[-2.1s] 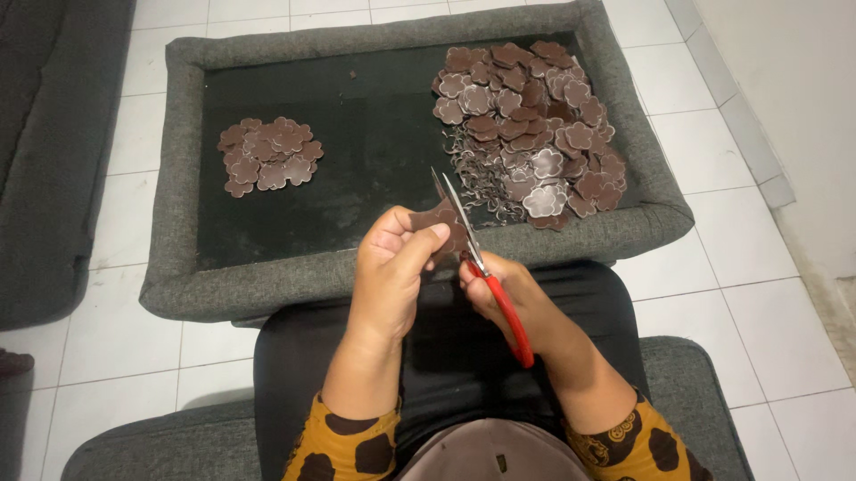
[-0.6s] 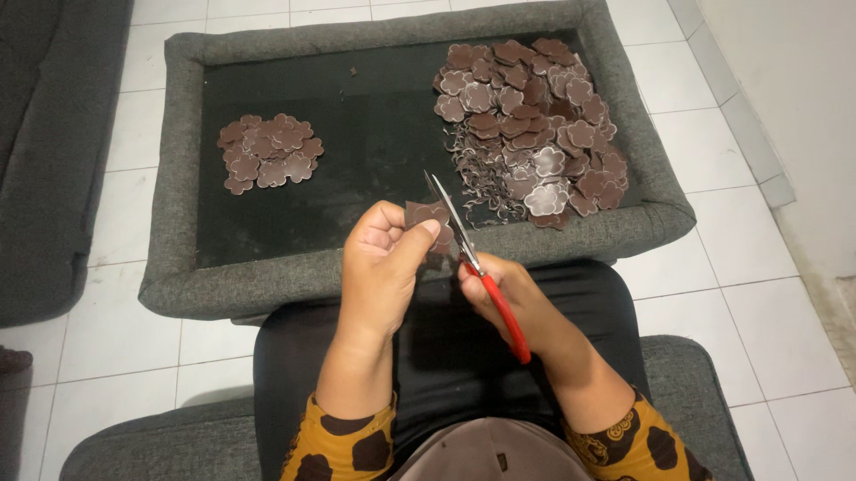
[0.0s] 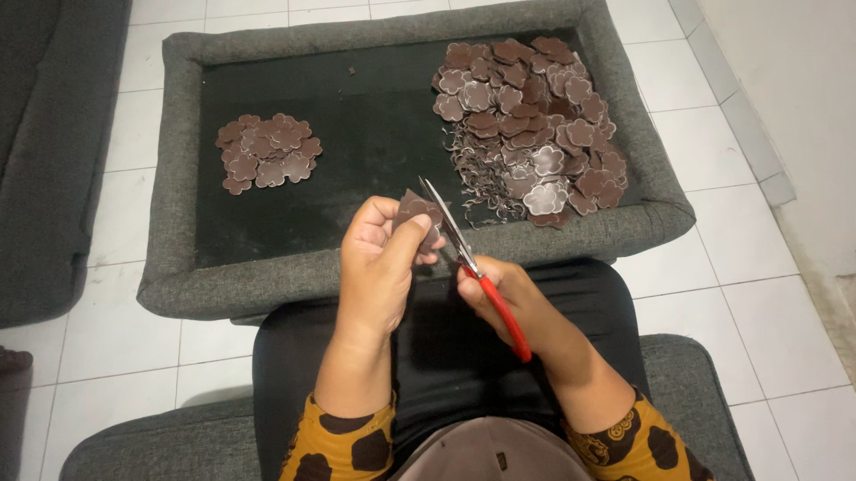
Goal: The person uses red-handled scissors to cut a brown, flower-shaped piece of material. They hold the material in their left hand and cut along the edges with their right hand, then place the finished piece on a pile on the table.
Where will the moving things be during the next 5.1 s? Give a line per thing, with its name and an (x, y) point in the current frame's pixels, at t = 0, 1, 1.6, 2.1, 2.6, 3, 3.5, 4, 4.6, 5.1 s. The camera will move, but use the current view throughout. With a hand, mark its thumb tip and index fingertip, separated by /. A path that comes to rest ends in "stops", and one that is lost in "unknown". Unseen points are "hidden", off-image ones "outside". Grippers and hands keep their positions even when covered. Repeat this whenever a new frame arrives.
brown flower-shaped piece: (420, 220) (422, 222) (419, 214) (416, 224) (423, 218) (427, 221) (426, 220) (427, 218) (432, 223) (437, 225)
left hand: (420, 216)/(416, 217) (436, 226)/(423, 222) (434, 223)/(418, 199) (433, 232)/(414, 199) (424, 221)/(405, 185) (429, 228)/(404, 190) (428, 227)/(399, 192) (425, 225)/(389, 189) (431, 232)/(397, 194) (437, 234)/(407, 197)
right hand: (460, 285)/(472, 299) (462, 287)/(475, 296) (461, 285)/(471, 299) (460, 294)/(476, 300) (464, 291)/(475, 301) (463, 302)/(473, 301) (465, 296)/(478, 302) (467, 291)/(476, 303) (466, 303)/(476, 303) (469, 312)/(465, 300)

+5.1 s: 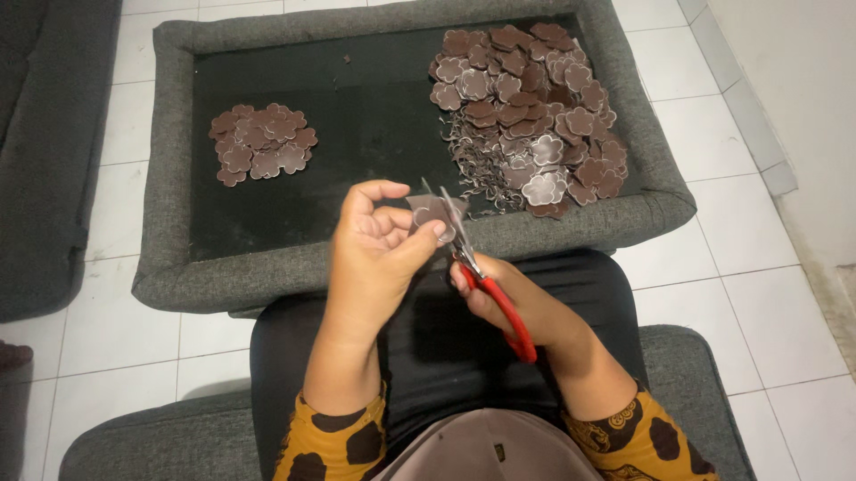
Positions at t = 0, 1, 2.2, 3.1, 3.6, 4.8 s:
brown flower-shaped piece: (435, 216) (442, 224) (439, 227) (434, 231) (433, 230) (445, 236)
left hand: (435, 226)/(404, 188) (441, 225)/(436, 216) (448, 233)/(446, 228) (440, 246)/(417, 214) (439, 243)/(408, 217) (454, 243)/(457, 239)
right hand: (467, 303)/(463, 292) (484, 299)/(459, 292) (485, 308)/(473, 296) (479, 324)/(473, 303) (478, 327)/(471, 302) (497, 319)/(454, 284)

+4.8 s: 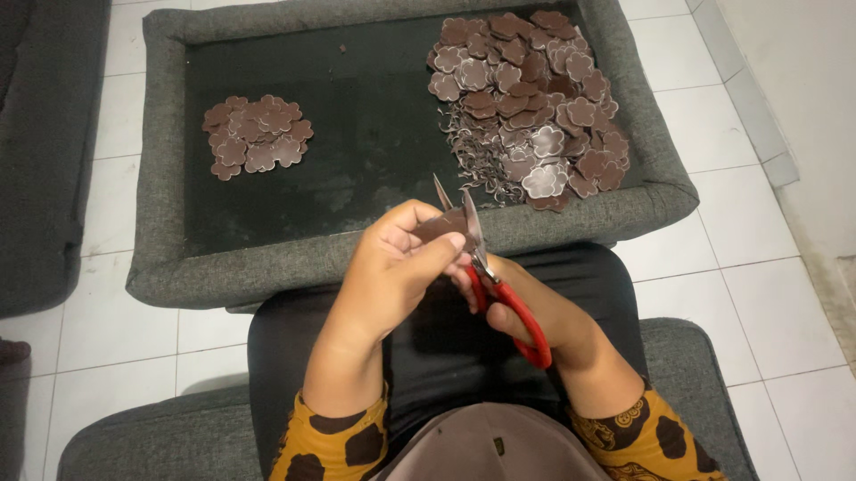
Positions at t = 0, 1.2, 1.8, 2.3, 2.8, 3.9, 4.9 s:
red-handled scissors: (488, 274) (488, 260) (490, 262) (488, 261) (488, 262) (478, 259) (478, 262)
brown flower-shaped piece: (444, 230) (462, 220) (465, 225) (457, 228) (455, 226) (436, 224) (424, 224)
left hand: (453, 237)/(457, 233) (454, 218)/(456, 220) (456, 222)/(454, 227) (448, 221)/(451, 225) (446, 223)/(457, 219) (429, 213)/(436, 213) (429, 215)/(433, 216)
right hand: (498, 314)/(453, 279) (470, 282)/(471, 275) (472, 280)/(472, 277) (474, 278)/(476, 283) (483, 292)/(473, 284) (458, 280)/(466, 282) (466, 278)/(474, 288)

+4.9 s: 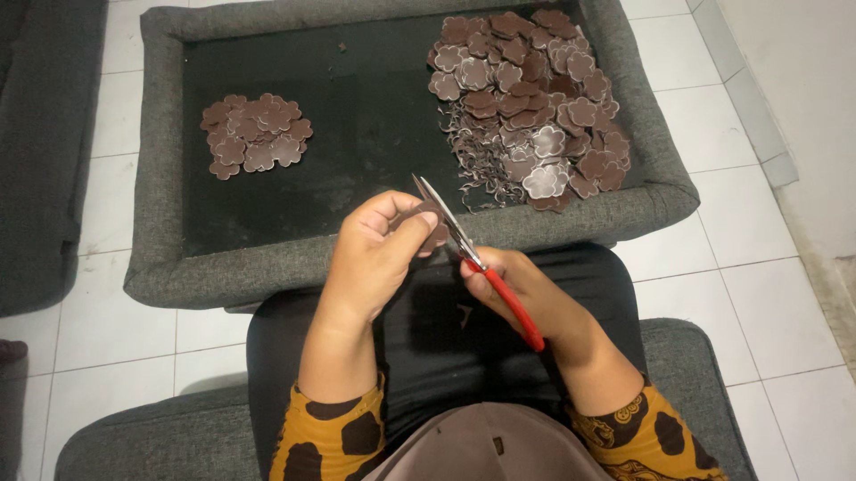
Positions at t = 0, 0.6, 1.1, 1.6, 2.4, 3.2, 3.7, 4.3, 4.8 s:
red-handled scissors: (479, 263) (478, 263) (469, 261) (481, 252) (497, 246) (489, 244) (472, 227) stops
brown flower-shaped piece: (424, 224) (415, 221) (413, 214) (433, 201) (452, 189) (445, 186) (424, 174) (417, 164) (415, 158)
left hand: (429, 215)/(433, 217) (429, 215)/(429, 212) (432, 220)/(413, 188) (411, 208)/(423, 206) (456, 284)/(455, 284) (449, 192)/(450, 185) (430, 177)/(430, 177) (423, 168)/(420, 168) (422, 164)/(420, 162)
right hand: (466, 279)/(475, 289) (462, 277)/(481, 293) (456, 275)/(472, 286) (462, 264)/(470, 276) (480, 260)/(481, 267) (472, 255)/(471, 266) (458, 237)/(455, 251) (455, 231)/(460, 250) (456, 233)/(465, 250)

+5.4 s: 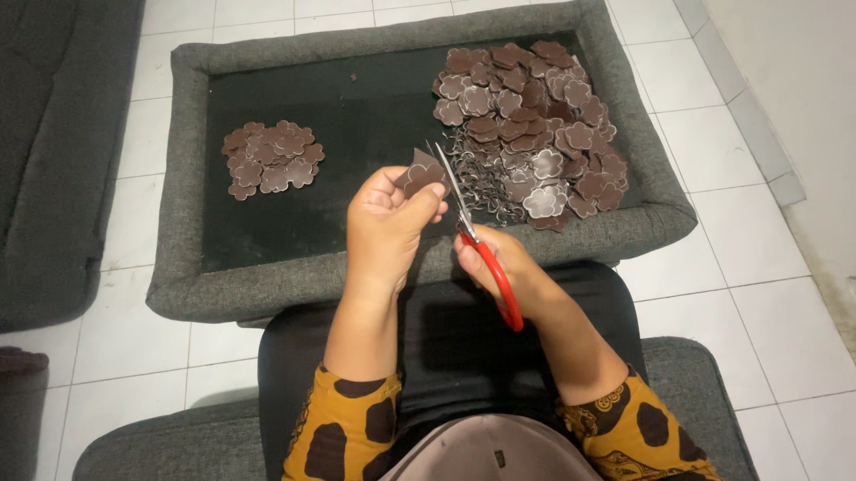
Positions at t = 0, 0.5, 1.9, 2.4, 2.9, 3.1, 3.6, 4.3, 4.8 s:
red-handled scissors: (475, 239) (478, 239) (481, 257) (484, 259) (485, 258) (485, 260) stops
brown flower-shaped piece: (421, 175) (426, 173) (424, 192) (436, 194) (436, 192) (435, 195) stops
left hand: (437, 187)/(430, 175) (442, 184)/(432, 172) (436, 205)/(418, 187) (447, 207)/(427, 187) (447, 208)/(426, 191) (444, 208)/(422, 189) (443, 211)/(418, 188) (443, 212)/(417, 182) (442, 215)/(413, 191)
right hand: (458, 252)/(462, 262) (463, 250)/(466, 262) (463, 279)/(463, 264) (473, 275)/(470, 279) (475, 274)/(475, 281) (476, 278)/(478, 284) (474, 279)/(482, 289) (472, 281)/(470, 286) (474, 280)/(482, 289)

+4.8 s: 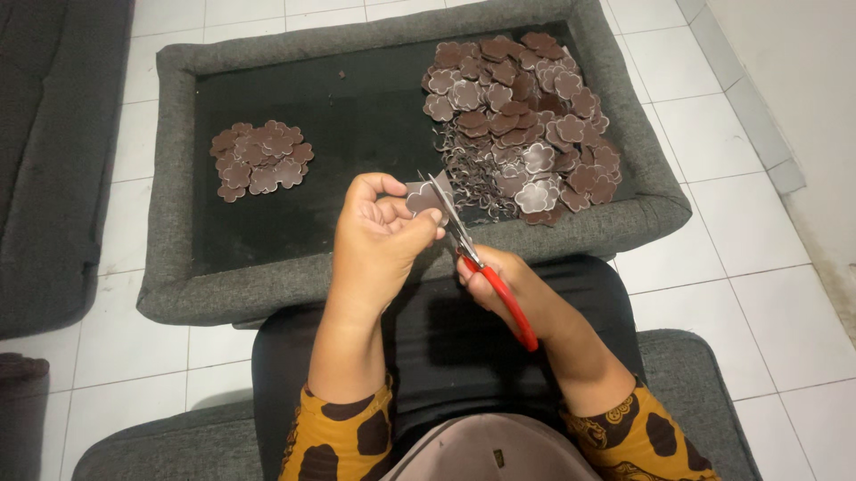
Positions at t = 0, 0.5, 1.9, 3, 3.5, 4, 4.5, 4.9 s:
brown flower-shaped piece: (428, 198) (428, 200) (439, 211) (437, 215) (440, 216) (451, 221) (446, 220) (439, 212)
left hand: (433, 212)/(403, 189) (433, 212)/(403, 190) (439, 218)/(439, 211) (441, 223)/(442, 216) (445, 224)/(442, 220) (455, 226)/(455, 229) (448, 223)/(447, 221) (437, 212)/(438, 213)
right hand: (466, 278)/(476, 286) (465, 279)/(473, 287) (474, 291)/(458, 285) (481, 293)/(472, 291) (477, 294)/(466, 285) (480, 281)/(465, 279) (468, 275)/(469, 279) (468, 266)/(473, 278)

